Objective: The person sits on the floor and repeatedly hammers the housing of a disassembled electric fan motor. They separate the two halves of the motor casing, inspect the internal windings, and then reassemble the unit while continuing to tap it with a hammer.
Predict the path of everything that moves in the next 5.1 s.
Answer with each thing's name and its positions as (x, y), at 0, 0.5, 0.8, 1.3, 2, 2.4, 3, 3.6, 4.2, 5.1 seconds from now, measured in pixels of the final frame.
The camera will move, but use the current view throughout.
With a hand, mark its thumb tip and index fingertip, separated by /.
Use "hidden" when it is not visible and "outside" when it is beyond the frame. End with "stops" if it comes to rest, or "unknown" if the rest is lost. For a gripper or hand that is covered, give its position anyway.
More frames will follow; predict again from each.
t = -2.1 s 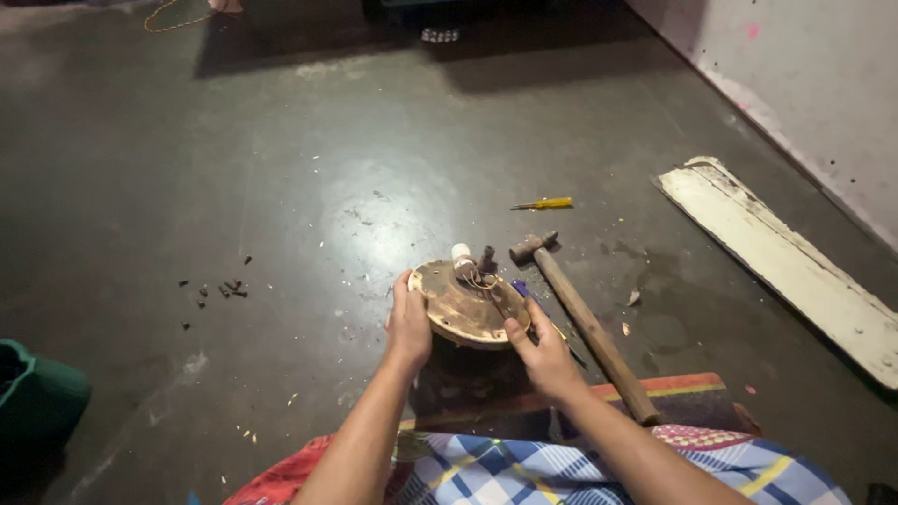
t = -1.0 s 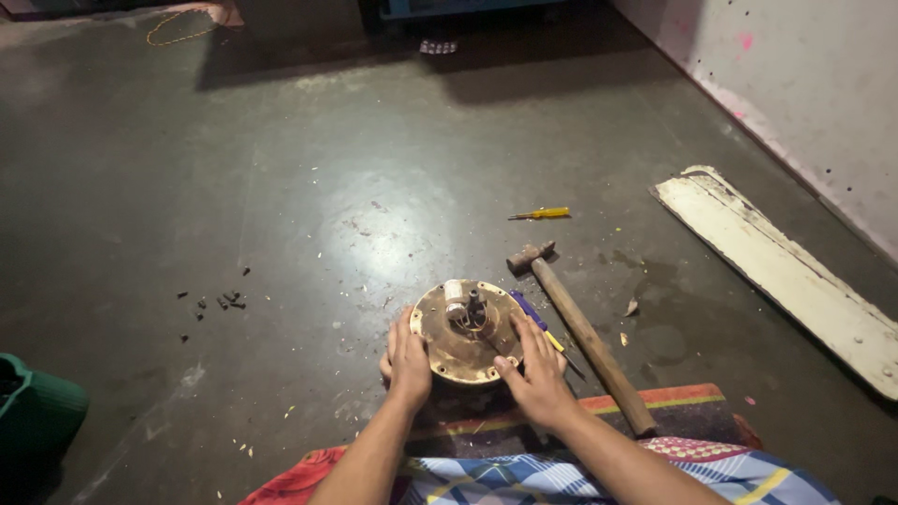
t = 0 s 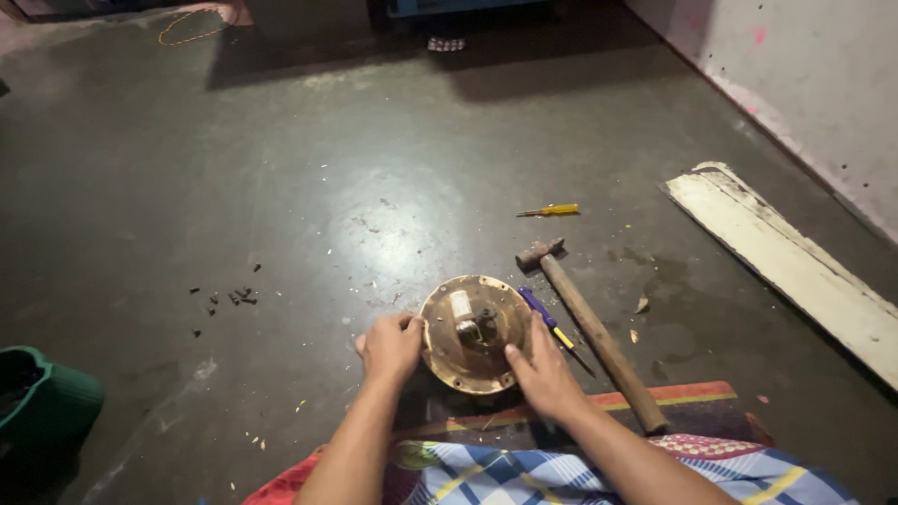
left hand: (419, 318)/(418, 321) (422, 322)/(421, 322) (426, 313)/(427, 336) (430, 318)/(430, 335) (427, 323)/(415, 331) (439, 328)/(412, 326) (433, 313)/(405, 325) (441, 311)/(402, 321) (442, 312)/(403, 320) (424, 312)/(410, 339)
right hand: (512, 348)/(538, 311) (519, 317)/(530, 309) (517, 295)/(528, 287) (520, 304)/(537, 295) (523, 307)/(530, 302) (525, 309)/(531, 307) (521, 307)/(525, 304) (522, 310)/(525, 309) (521, 312)/(523, 313) (486, 299)/(491, 289)

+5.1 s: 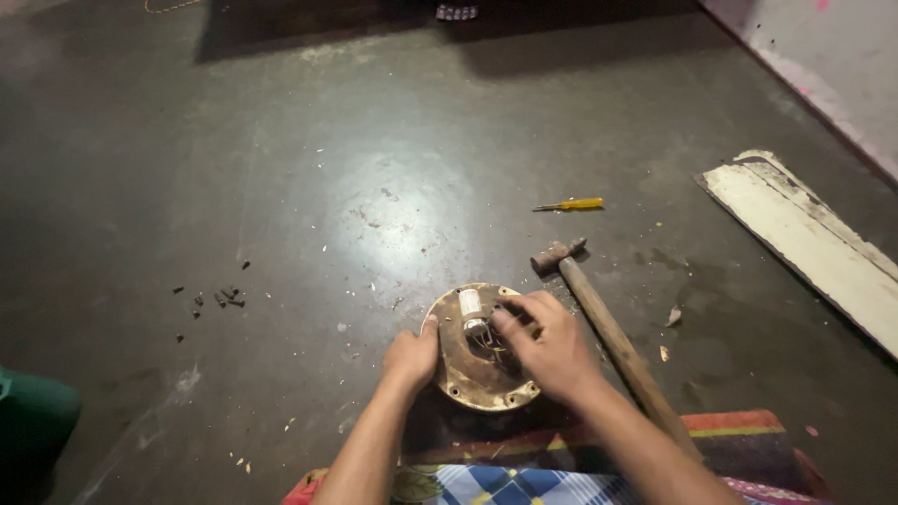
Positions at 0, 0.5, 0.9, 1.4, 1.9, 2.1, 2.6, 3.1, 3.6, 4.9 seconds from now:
fan motor half with white capacitor: (485, 346) (490, 341) (537, 303) (621, 303) (604, 295) (599, 290) (590, 286) (584, 285) (580, 275) (444, 237)
round cream motor casing cover: hidden hidden (504, 304) (577, 268) (501, 273) (509, 286) (519, 288) (495, 304) (485, 303) (351, 260)
left hand: (432, 317)/(415, 343) (420, 294)/(441, 325) (490, 281)/(485, 266) (611, 347)/(540, 214) (463, 274)/(504, 254) (463, 275)/(504, 262) (502, 284)/(497, 243) (424, 278)/(492, 270) (420, 275)/(511, 279) (254, 280)/(355, 212)
right hand: (504, 315)/(510, 300) (513, 300)/(519, 312) (593, 283)/(562, 278) (581, 271)/(553, 267) (599, 270)/(580, 256) (611, 275)/(603, 255) (626, 258)/(613, 249) (622, 260)/(597, 261) (577, 242)/(549, 247) (521, 133)/(498, 184)

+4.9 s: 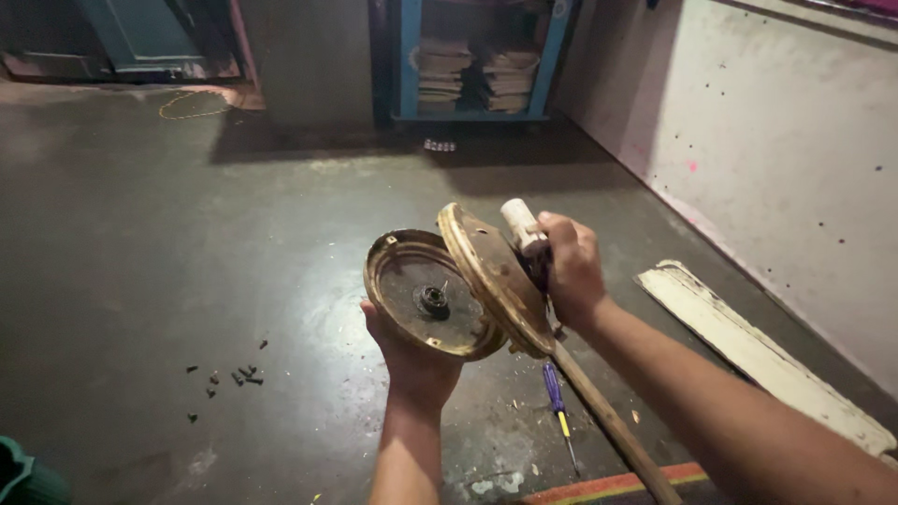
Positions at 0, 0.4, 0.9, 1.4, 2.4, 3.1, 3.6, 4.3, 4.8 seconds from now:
fan motor half with white capacitor: (498, 278) (506, 275) (527, 270) (554, 245) (521, 281) (518, 289) (505, 301) (489, 300) (477, 305)
round cream motor casing cover: (428, 296) (465, 316) (490, 309) (504, 295) (478, 310) (484, 319) (470, 337) (454, 339) (441, 354)
left hand: (361, 307)/(429, 265) (408, 301)/(482, 266) (440, 280)/(522, 258) (429, 271)/(520, 252) (427, 272)/(504, 244) (444, 299)/(512, 275) (417, 312)/(489, 274) (401, 315)/(480, 271) (388, 322)/(467, 279)
right hand: (552, 215)/(532, 245) (565, 211)/(545, 238) (585, 208)/(564, 232) (610, 188)/(581, 206) (567, 213)/(553, 243) (565, 225)/(552, 257) (547, 233)/(542, 259) (526, 236)/(524, 263) (498, 240)/(511, 268)

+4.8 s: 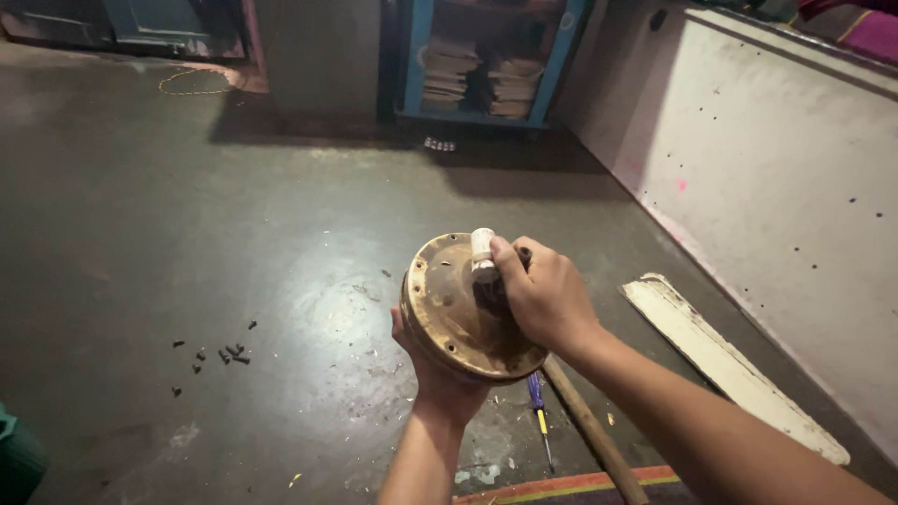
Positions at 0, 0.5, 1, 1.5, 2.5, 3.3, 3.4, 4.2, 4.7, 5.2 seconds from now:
fan motor half with white capacitor: (476, 304) (485, 316) (477, 314) (471, 314) (468, 308) (476, 318) (477, 319) (486, 325) (487, 351) (494, 368)
round cream motor casing cover: (435, 351) (436, 353) (436, 356) (431, 370) (429, 359) hidden hidden hidden hidden hidden
left hand: (385, 315)/(466, 278) (398, 312)/(480, 283) (392, 315)/(473, 285) (380, 312)/(460, 279) (376, 310)/(460, 275) (384, 315)/(468, 282) (388, 315)/(471, 285) (400, 323)/(480, 296) (406, 331)/(486, 318) (426, 333)/(445, 369)
right hand: (502, 241)/(512, 270) (506, 253)/(512, 275) (507, 249)/(511, 278) (477, 288)/(489, 243) (489, 266)/(489, 227) (490, 278)/(491, 239) (492, 280)/(494, 242) (498, 289)/(506, 250) (550, 319)/(519, 337) (549, 347)/(534, 357)

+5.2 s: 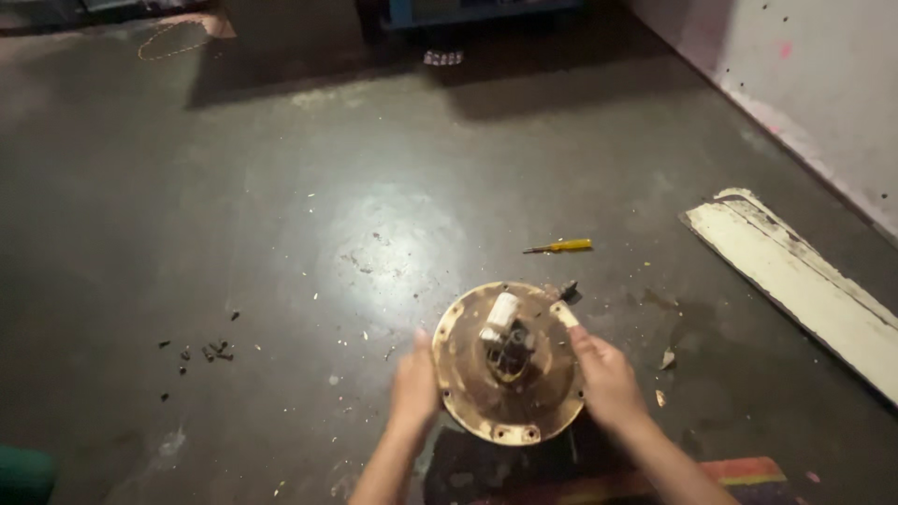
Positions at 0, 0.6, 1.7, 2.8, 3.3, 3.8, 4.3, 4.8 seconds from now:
fan motor half with white capacitor: (509, 362) (495, 369) (506, 376) (501, 406) (498, 398) (495, 398) (507, 402) (498, 405)
wooden-handled hammer: (570, 295) (570, 295) (570, 295) (570, 295) (570, 295) (612, 355) (643, 361) (603, 405)
left hand: (418, 330)/(451, 364) (414, 345)/(428, 380) (426, 317)/(433, 342) (429, 330)/(433, 352) (432, 343)/(429, 360) (431, 344)/(419, 348) (531, 434)/(457, 347) (520, 444)/(462, 345)
right hand: (580, 332)/(564, 340) (554, 339)/(544, 348) (548, 348)/(560, 344) (531, 340)/(535, 358) (532, 340)/(542, 344) (599, 374)/(627, 371) (647, 390)/(639, 428) (608, 413)/(614, 445)

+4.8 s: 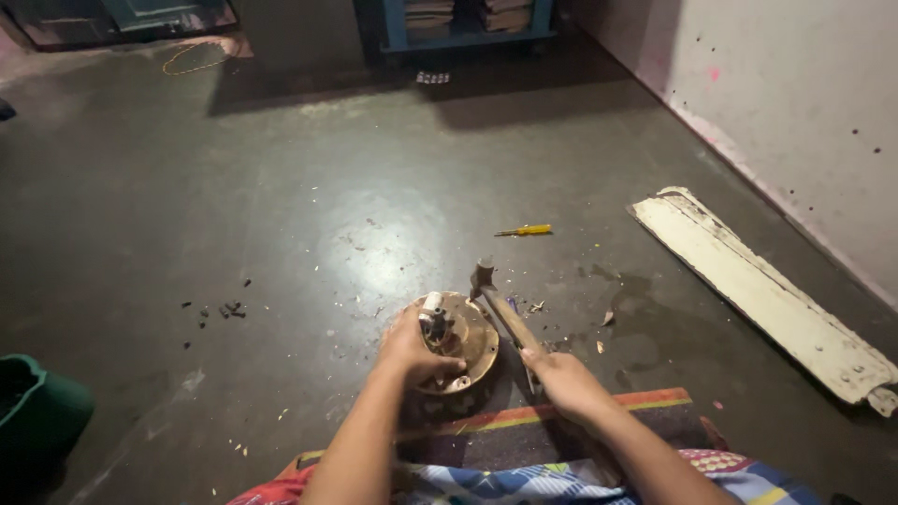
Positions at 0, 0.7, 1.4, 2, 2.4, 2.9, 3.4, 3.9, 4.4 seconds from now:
fan motor half with white capacitor: (448, 342) (448, 346) (452, 351) (444, 346) (448, 344) (452, 331) (442, 307) stops
wooden-handled hammer: (525, 339) (534, 311) (548, 369) (549, 355) (552, 353) (537, 336) (527, 324) (530, 307) (539, 323)
left hand: (462, 369)/(422, 300) (431, 382)/(402, 308) (468, 371)/(418, 312) (456, 373)/(419, 307) (449, 372)/(398, 316) (448, 357)/(402, 294) (459, 324)/(407, 278) (464, 333)/(416, 274) (455, 334)/(418, 271)
right hand: (527, 344)/(535, 373) (532, 320)/(533, 348) (541, 370)/(551, 405) (554, 373)/(549, 403) (548, 357)/(540, 385) (529, 341)/(525, 367) (527, 342)/(525, 371) (528, 342)/(529, 359) (544, 343)/(535, 371)

